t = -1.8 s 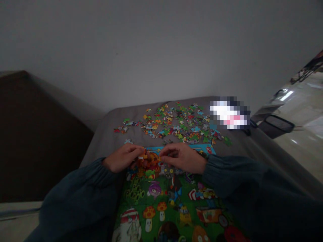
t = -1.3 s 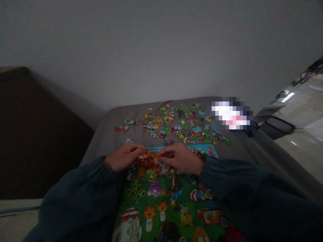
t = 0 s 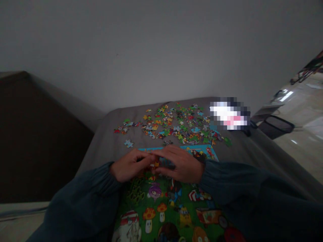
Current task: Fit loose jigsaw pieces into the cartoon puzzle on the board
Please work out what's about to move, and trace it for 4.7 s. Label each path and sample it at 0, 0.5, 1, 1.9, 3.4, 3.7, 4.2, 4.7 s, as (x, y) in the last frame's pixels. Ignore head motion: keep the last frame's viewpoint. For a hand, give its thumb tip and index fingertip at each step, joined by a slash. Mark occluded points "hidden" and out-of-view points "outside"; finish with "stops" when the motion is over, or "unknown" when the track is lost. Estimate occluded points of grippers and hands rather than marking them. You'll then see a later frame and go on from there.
blue and orange jigsaw piece: hidden hidden (128, 150) (135, 146) (154, 164) (157, 161) (151, 154) (141, 150)
left hand: (160, 157)/(154, 173) (157, 159)/(153, 169) (141, 153)/(137, 157) (140, 148)/(142, 141) (158, 158)/(159, 143) (151, 148)/(159, 141) (152, 158)/(155, 144) (143, 154)/(142, 146)
right hand: (157, 171)/(152, 154) (156, 168)/(157, 154) (162, 159)/(160, 159) (162, 161)/(160, 162) (161, 159)/(158, 151) (162, 158)/(160, 146) (163, 155)/(161, 148) (164, 154)/(162, 149)

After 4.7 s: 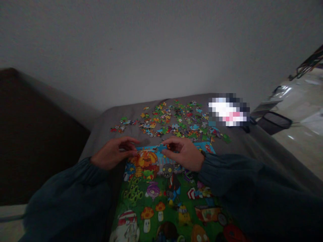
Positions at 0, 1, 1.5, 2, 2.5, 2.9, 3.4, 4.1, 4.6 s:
light blue jigsaw piece: (161, 149) (161, 149) (161, 149) (162, 148) (160, 147) (147, 146) (141, 138) (142, 143) (145, 148)
left hand: (140, 153)/(139, 145) (144, 152)/(142, 144) (143, 153)/(141, 147) (139, 145)/(137, 141) (152, 152)/(154, 148) (148, 149)/(145, 147) (142, 142)/(140, 137) (141, 143)/(144, 139) (144, 148)/(141, 148)
right hand: (162, 152)/(160, 148) (161, 153)/(159, 150) (162, 153)/(160, 150) (161, 153)/(160, 151) (161, 150)/(159, 153) (162, 155)/(157, 156) (161, 166)/(152, 167) (159, 176)/(152, 178) (162, 156)/(157, 157)

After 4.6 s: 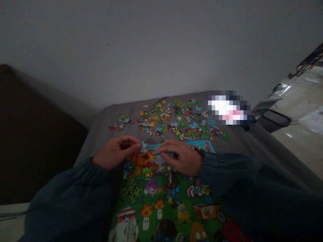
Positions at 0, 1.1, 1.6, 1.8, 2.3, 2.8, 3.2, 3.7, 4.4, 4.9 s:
light blue jigsaw piece: (144, 147) (151, 150) (151, 149) (149, 146) (159, 153) (155, 160) (154, 159) (154, 152) (154, 149) (157, 151)
left hand: (143, 147)/(140, 147) (149, 148)/(148, 151) (148, 148)/(147, 150) (147, 146)/(144, 148) (158, 157)/(156, 159) (152, 154)/(151, 154) (152, 155)/(152, 156) (153, 149)/(152, 147) (152, 146)/(151, 143) (158, 149)/(155, 141)
right hand: (161, 154)/(155, 155) (163, 152)/(157, 153) (162, 153)/(157, 154) (163, 152)/(158, 153) (164, 150)/(159, 152) (161, 164)/(157, 164) (161, 162)/(155, 163) (161, 153)/(153, 150) (161, 155)/(154, 144) (162, 154)/(158, 153)

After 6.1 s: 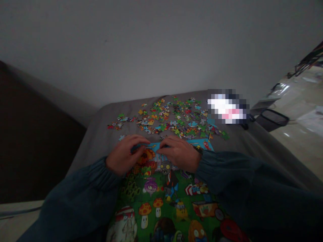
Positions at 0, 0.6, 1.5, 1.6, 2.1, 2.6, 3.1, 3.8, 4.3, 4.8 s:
light blue jigsaw piece: (155, 147) (155, 147) (162, 145) stops
brown and blue jigsaw piece: hidden hidden hidden hidden hidden hidden hidden (191, 126) (189, 132) (180, 163)
left hand: (147, 146)/(150, 144) (146, 151)/(153, 145) (143, 151)/(146, 139) stops
right hand: (163, 152)/(157, 154) (163, 156)/(156, 154) (199, 166)/(193, 156) (200, 181)/(194, 166) (199, 184)/(201, 169) (198, 185)/(200, 170) (201, 122)/(199, 120) (191, 130)/(190, 125) (194, 140)/(185, 132) (184, 168)/(180, 169)

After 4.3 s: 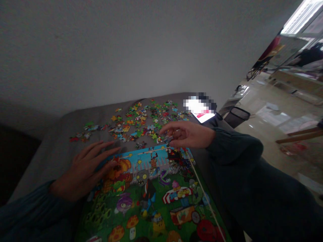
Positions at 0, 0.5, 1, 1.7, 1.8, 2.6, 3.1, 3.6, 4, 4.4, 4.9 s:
brown and blue jigsaw piece: (165, 138) (156, 172) (157, 165) (154, 164) stops
right hand: (169, 146)/(160, 138) (159, 178)/(156, 179) (161, 171)/(157, 170) (158, 168)/(155, 166) (158, 168)/(154, 167) (156, 175)/(156, 168) (156, 176)/(157, 170) (181, 112)/(181, 114) (191, 112)/(189, 114) (170, 134)/(171, 127) (171, 135)/(173, 131)

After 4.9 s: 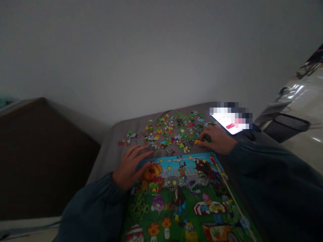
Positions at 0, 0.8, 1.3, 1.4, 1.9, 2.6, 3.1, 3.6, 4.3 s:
orange and yellow jigsaw piece: (197, 142) (169, 184) (147, 167) (151, 171) (152, 177) (151, 176) (147, 173) (142, 172) (150, 172)
gray-blue jigsaw piece: hidden (174, 193) (182, 158) (181, 160) stops
left hand: (149, 162)/(152, 153) (172, 185)/(172, 190) (146, 173)/(147, 172) (149, 175)/(151, 176) (149, 180)/(150, 179) (150, 180)/(149, 178) (150, 180)/(146, 176) (143, 174)/(139, 176) (149, 178)/(148, 169)
right hand: (198, 144)/(201, 141) (176, 193)/(177, 192) (186, 159)/(186, 161) (185, 162)/(184, 163) stops

